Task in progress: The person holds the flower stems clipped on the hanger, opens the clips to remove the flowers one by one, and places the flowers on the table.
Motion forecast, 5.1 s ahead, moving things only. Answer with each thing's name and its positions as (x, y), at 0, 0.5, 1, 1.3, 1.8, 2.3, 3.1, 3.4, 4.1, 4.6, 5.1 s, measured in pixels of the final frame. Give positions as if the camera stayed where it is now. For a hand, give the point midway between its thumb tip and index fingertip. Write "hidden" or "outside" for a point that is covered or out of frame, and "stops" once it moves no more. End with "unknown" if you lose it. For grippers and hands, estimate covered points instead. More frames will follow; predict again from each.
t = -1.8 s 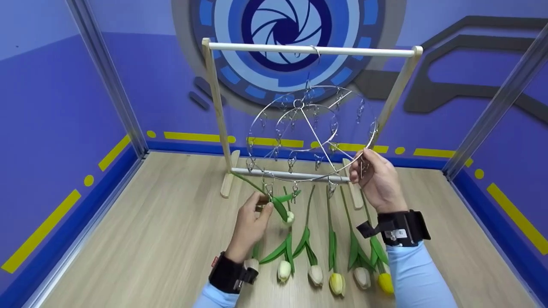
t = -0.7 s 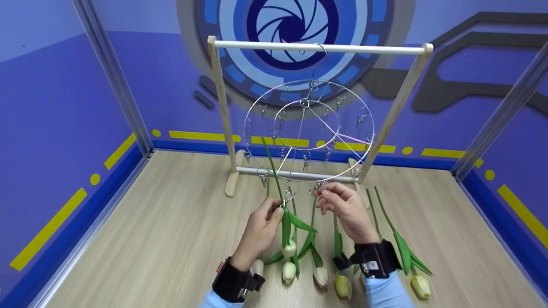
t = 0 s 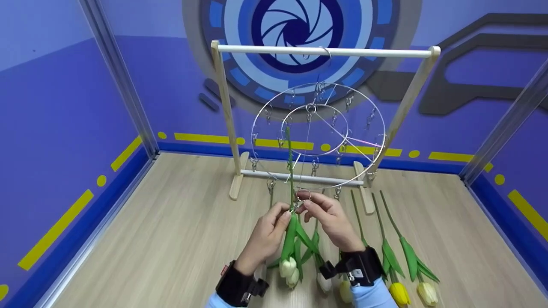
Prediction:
left hand: (296, 215) (296, 217) (301, 231) stops
right hand: (304, 201) (305, 203) (312, 203) (312, 203) (314, 203) stops

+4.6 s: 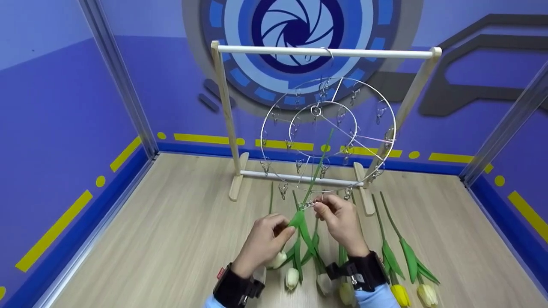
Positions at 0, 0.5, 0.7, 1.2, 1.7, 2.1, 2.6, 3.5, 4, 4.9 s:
white tulip with green leaves: (299, 218) (298, 218) (299, 218) (297, 218) (295, 217) (293, 216) (292, 215) (288, 213) (284, 212) (264, 199)
round metal clip hanger: (326, 132) (326, 131) (326, 131) (325, 131) (326, 131) (326, 130) (326, 130) (314, 130) stops
left hand: (297, 234) (297, 233) (297, 233) (296, 233) (294, 232) (292, 231) (290, 231) (286, 228) (284, 227) (266, 215)
right hand: (316, 206) (318, 205) (319, 206) (318, 206) (319, 206) (318, 205) (318, 204) (319, 202) (319, 204) (338, 206)

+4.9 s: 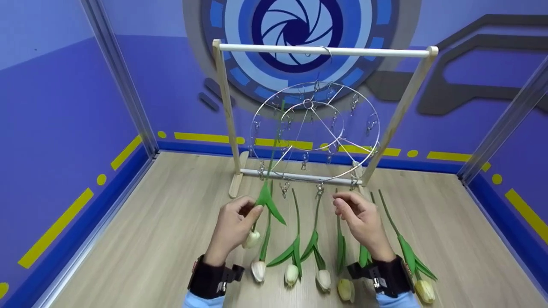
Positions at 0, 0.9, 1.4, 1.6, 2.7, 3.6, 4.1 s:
white tulip with green leaves: (265, 196) (240, 190) (233, 193) (234, 196) (238, 224) (239, 232) (239, 233)
left hand: (266, 212) (244, 205) (238, 208) (237, 211) (239, 235) (239, 242) (237, 244)
right hand: (337, 203) (340, 209) (333, 210) (332, 210) (324, 214) stops

